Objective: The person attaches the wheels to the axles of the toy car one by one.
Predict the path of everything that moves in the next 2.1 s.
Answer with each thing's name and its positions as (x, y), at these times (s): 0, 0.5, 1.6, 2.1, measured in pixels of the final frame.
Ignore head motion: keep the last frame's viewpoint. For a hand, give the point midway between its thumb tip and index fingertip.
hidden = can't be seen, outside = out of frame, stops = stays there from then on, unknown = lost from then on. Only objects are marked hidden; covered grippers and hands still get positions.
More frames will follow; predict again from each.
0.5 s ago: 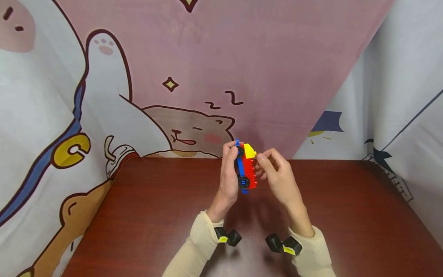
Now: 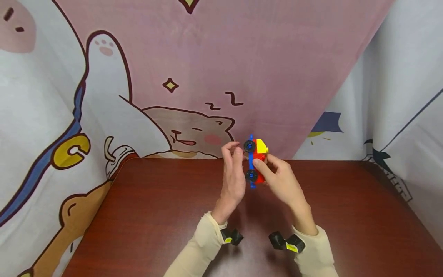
red, yellow and blue toy block car: (257, 162) (256, 158) (255, 153) (256, 162)
left hand: (247, 147) (252, 153) (256, 151) (259, 167)
right hand: (261, 166) (268, 162) (264, 152) (266, 166)

